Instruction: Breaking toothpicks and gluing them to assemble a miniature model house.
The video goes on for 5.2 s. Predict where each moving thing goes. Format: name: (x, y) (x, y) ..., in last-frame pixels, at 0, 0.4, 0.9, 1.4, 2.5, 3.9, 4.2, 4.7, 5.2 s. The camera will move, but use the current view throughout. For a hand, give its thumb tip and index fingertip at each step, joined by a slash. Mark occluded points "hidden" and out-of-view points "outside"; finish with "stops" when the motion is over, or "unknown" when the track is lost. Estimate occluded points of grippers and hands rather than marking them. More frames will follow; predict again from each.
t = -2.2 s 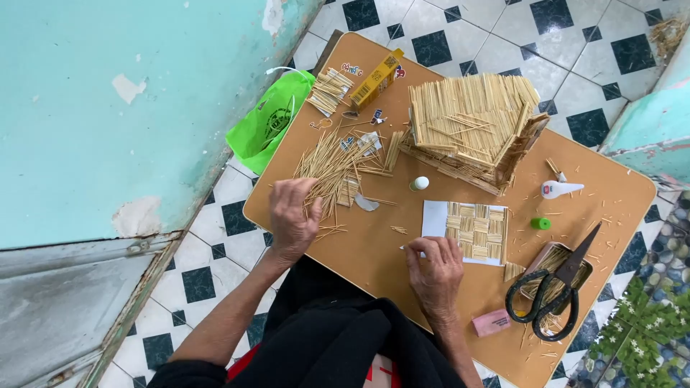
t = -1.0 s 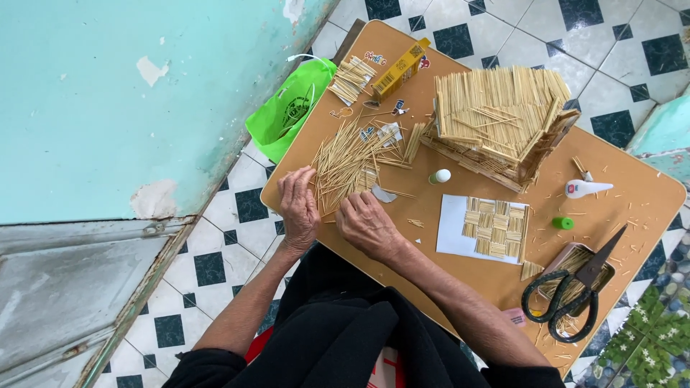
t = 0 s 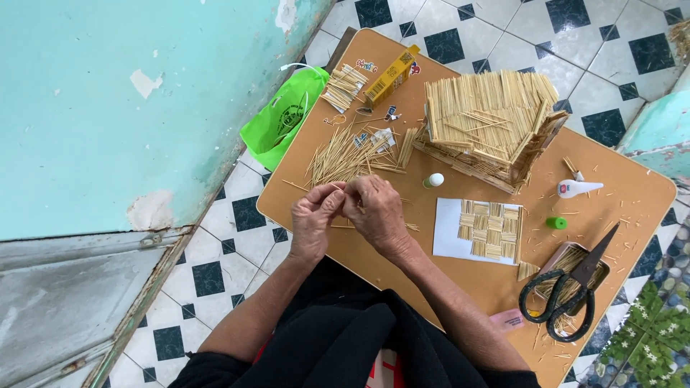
small bunch of toothpicks: (336, 188) (323, 181) (294, 185) (295, 192) (306, 195) (310, 200) (311, 202) (313, 203) (349, 211)
single toothpick: hidden hidden hidden hidden hidden (345, 232) (346, 235) (349, 240) (353, 245)
left hand: (342, 193)/(343, 184) (318, 176)/(320, 173) (284, 177)/(285, 175) (289, 186)/(290, 184) (298, 189)/(298, 186) (303, 193)/(303, 191) (304, 194)/(304, 192) (310, 196)/(308, 195) (363, 207)/(360, 206)
right hand: (348, 192)/(346, 195) (343, 188)/(342, 186) (334, 221)/(338, 225) (335, 221)/(339, 226) (333, 248)/(339, 249) (327, 255)/(332, 246) (326, 260)/(333, 251) (329, 249)/(335, 251) (373, 213)/(377, 211)

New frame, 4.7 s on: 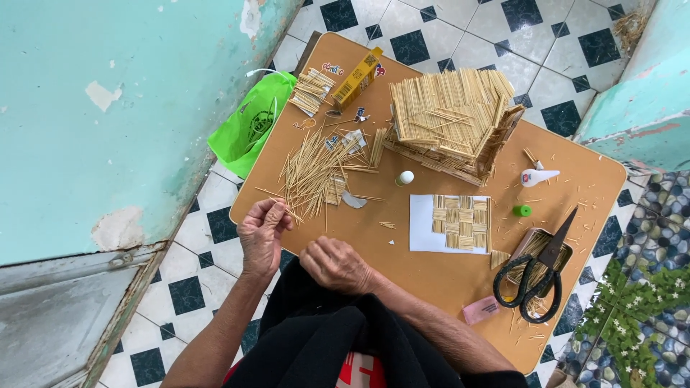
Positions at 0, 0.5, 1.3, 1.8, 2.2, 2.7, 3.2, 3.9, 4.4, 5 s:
small bunch of toothpicks: (287, 210) (321, 215) (349, 220) (378, 204) (386, 199) (392, 195) (394, 187) (353, 174) (337, 173) (327, 181)
single toothpick: (323, 244) (327, 249) (327, 249) (327, 249) (327, 249) (327, 249) (327, 249) (327, 249) (335, 247) (344, 245)
left hand: (282, 203)/(281, 202) (335, 210)/(333, 209) (352, 219)/(353, 220) (382, 206)/(383, 206) (388, 199)/(386, 202) (394, 197)/(393, 197) (399, 196)/(400, 193) (358, 174)/(360, 175) (342, 171)/(342, 173) (333, 181)/(333, 183)
right hand: (305, 255)/(312, 256) (346, 215)/(350, 214) (354, 223)/(355, 221) (384, 208)/(378, 193) (388, 209)/(395, 207) (389, 203)/(387, 207) (395, 201)/(392, 201) (380, 222)/(378, 218) (318, 269)/(320, 249) (329, 270)/(331, 260)

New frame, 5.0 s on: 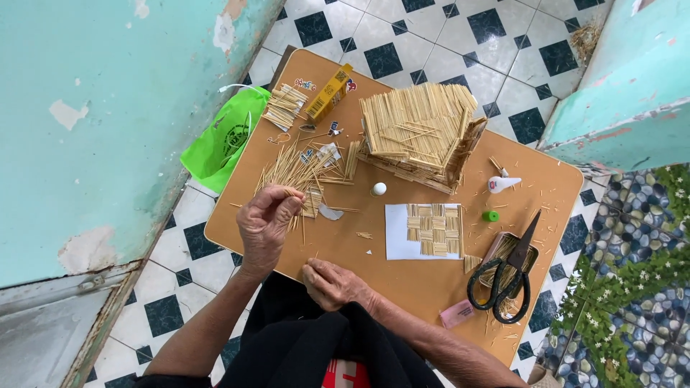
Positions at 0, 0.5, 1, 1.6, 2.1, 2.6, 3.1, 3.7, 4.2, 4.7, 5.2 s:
small bunch of toothpicks: (294, 195) (299, 203) (299, 208) (299, 205) (301, 204) (336, 207) (342, 205) (316, 198) (252, 181) (244, 180) (243, 171)
single toothpick: (315, 258) (316, 258) (317, 259) hidden hidden (345, 206) hidden hidden hidden hidden hidden
left hand: (300, 194)/(300, 196) (302, 204)/(302, 204) (302, 208)/(302, 208) (301, 208)/(302, 208) (303, 207)/(304, 208) (343, 210)/(344, 210) (352, 211)/(352, 209) (332, 204)/(330, 200) (256, 184)/(257, 183) (248, 181)/(248, 179) (247, 175)/(248, 172)
right hand: (303, 283)/(304, 272) (305, 290)/(302, 276) (302, 292)/(303, 280) (307, 276)/(314, 279) (310, 268)/(316, 274) (349, 208)/(345, 202) (344, 202)/(346, 198) (318, 193)/(323, 192) (314, 199)/(313, 200) (289, 173)/(281, 176) (277, 173)/(268, 171)

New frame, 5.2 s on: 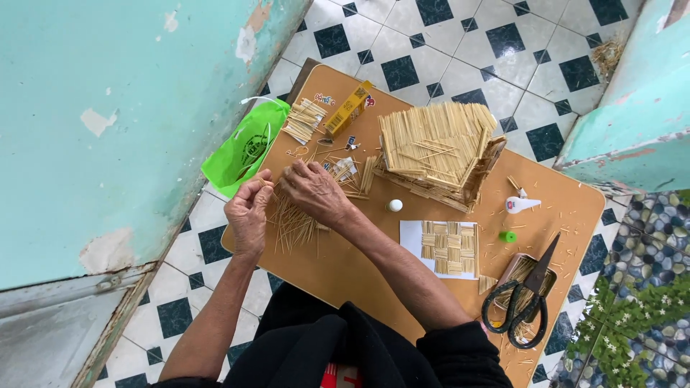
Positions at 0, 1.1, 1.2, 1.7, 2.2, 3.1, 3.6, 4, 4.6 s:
small bunch of toothpicks: (266, 182) (284, 179) (282, 180) (285, 180) (319, 188) (327, 206) (330, 207) (349, 218) (378, 224)
left hand: (270, 186)/(270, 183) (285, 182)/(286, 181) (285, 182)/(285, 180) (287, 181)/(287, 178) (323, 194)/(323, 190) (335, 212)/(334, 208) (340, 212)/(340, 206) (360, 226)/(361, 220) (365, 231)/(375, 222)
right hand: (297, 185)/(289, 182) (309, 184)/(308, 188) (312, 184)/(312, 187) (315, 178)/(319, 176) (322, 190)/(326, 187) (324, 207)/(322, 210) (331, 205)/(327, 206) (346, 224)/(350, 219) (603, 180)/(606, 175)

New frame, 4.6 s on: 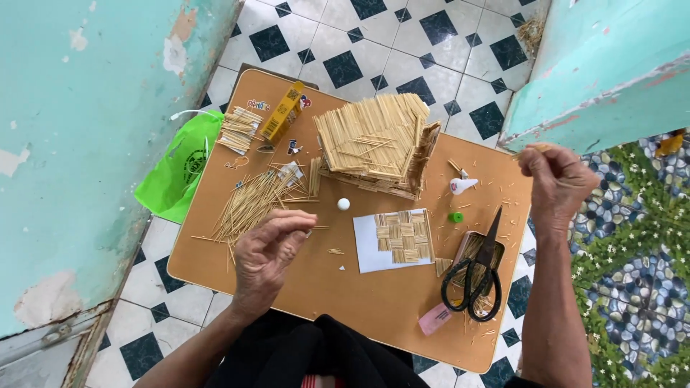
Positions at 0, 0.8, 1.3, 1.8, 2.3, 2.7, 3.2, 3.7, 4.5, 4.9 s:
small bunch of toothpicks: (317, 227) (318, 229) (317, 229) (321, 231) (432, 230) (427, 225) (430, 235) (445, 236) (431, 278) (429, 278)
left hand: (305, 237)/(313, 226) (306, 240)/(312, 234) (305, 240)/(311, 235) (311, 235)/(319, 235) (429, 245)/(433, 227) (428, 237)/(430, 232) (434, 245)/(433, 241) (437, 253)/(444, 238) (425, 283)/(427, 282) (423, 281)/(426, 281)
right hand: (529, 152)/(530, 148) (507, 171)/(509, 164) (506, 171)/(509, 164) (512, 165)/(518, 164) (452, 231)/(457, 220) (426, 236)/(430, 225) (427, 242)/(430, 238) (471, 231)/(476, 233) (527, 177)/(529, 170) (525, 174)/(529, 168)

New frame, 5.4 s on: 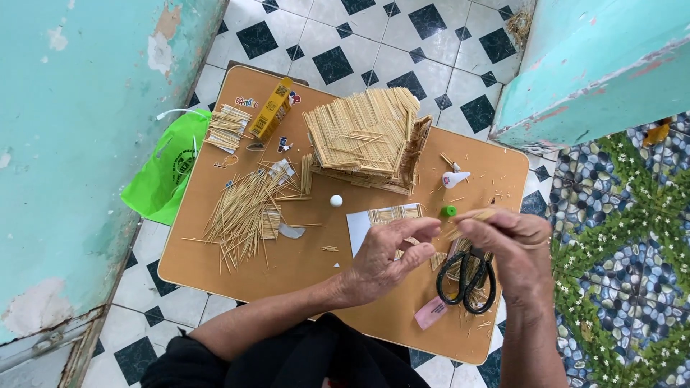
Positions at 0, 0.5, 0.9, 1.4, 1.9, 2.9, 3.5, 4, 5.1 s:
small bunch of toothpicks: (440, 228) (421, 220) (419, 218) (423, 221) (421, 230) (417, 224) (416, 232) stops
left hand: (435, 245)/(440, 221) (421, 235)/(423, 232) (416, 234)/(416, 234) (418, 237)/(417, 237) (421, 238)/(420, 238) (420, 236)/(421, 241) (415, 240)/(412, 248) (411, 240)/(410, 245) (412, 235)/(413, 240)
right hand: (461, 218)/(464, 220) (412, 230)/(414, 222) (410, 228)/(424, 194) (429, 224)/(439, 192) (422, 224)/(425, 212) (426, 221)/(426, 211) (427, 215)/(421, 220) (408, 224)/(431, 241) (411, 244)/(427, 241)

